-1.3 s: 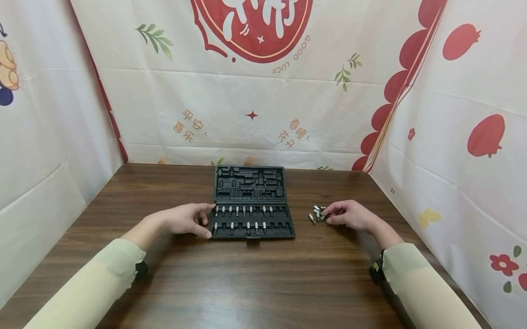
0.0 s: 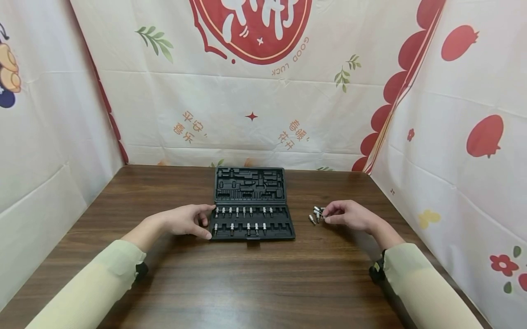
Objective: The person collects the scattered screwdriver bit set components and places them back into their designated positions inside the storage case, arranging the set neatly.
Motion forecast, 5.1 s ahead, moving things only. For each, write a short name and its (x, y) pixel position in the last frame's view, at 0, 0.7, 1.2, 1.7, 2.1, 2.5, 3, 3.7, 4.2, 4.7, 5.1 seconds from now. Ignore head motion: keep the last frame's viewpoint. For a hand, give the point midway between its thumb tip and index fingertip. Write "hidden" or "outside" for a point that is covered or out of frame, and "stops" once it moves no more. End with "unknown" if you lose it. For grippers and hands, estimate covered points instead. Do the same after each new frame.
silver socket screwdriver bit: (322, 218) (315, 207) (302, 203) (289, 200) (280, 200) (272, 199) (267, 200) (258, 208) stops
right hand: (332, 218) (324, 206) (310, 201) (297, 199) (288, 199) (281, 198) (275, 199) (267, 207) stops

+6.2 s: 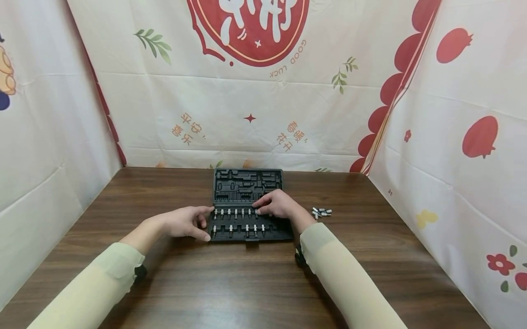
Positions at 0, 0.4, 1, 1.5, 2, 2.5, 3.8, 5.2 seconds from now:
right hand: (263, 209) (263, 209) (263, 209) (263, 210) (263, 209) (269, 202) (318, 209) (319, 221)

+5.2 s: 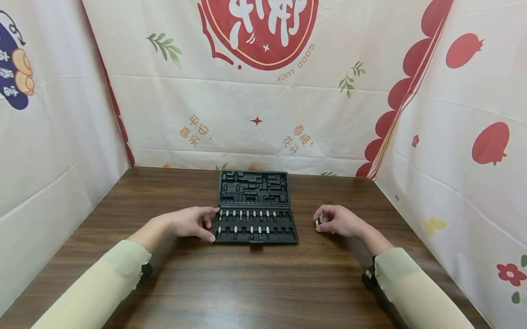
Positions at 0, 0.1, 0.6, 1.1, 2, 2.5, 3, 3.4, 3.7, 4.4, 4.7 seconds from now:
silver socket screwdriver bit: (317, 223) (317, 223) (314, 220) (310, 211) (292, 203) (283, 206) (280, 210) (281, 213) stops
right hand: (324, 225) (325, 225) (322, 221) (317, 210) (300, 203) (290, 205) (288, 210) stops

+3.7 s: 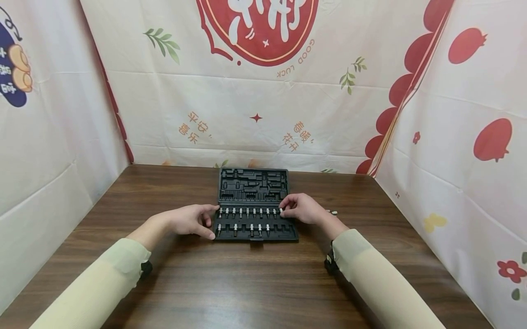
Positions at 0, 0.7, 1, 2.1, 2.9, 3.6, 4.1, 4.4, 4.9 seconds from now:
right hand: (289, 211) (289, 210) (288, 209) (287, 209) (287, 209) (290, 207) (305, 204) (315, 206) (335, 208)

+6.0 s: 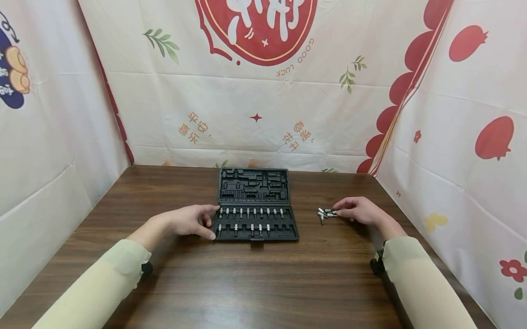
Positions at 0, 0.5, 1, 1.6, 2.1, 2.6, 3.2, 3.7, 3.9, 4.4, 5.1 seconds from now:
silver socket screwdriver bit: (334, 212) (335, 213) (338, 211) (337, 205) (325, 204) (312, 204) (296, 205) (289, 208) stops
right hand: (344, 212) (345, 213) (348, 212) (347, 205) (335, 203) (321, 201) (305, 204) (298, 207) stops

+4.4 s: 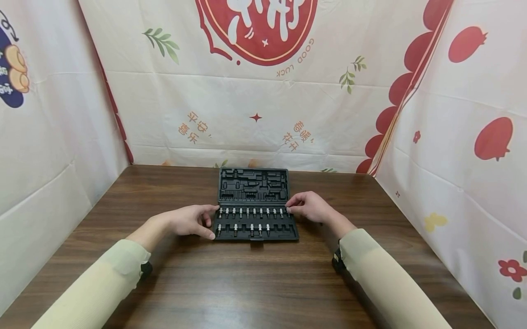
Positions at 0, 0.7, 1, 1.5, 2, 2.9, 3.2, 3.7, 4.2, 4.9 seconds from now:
right hand: (296, 209) (294, 208) (294, 209) (294, 209) (294, 209) (300, 210) (305, 211) (322, 211) (336, 211) (341, 214)

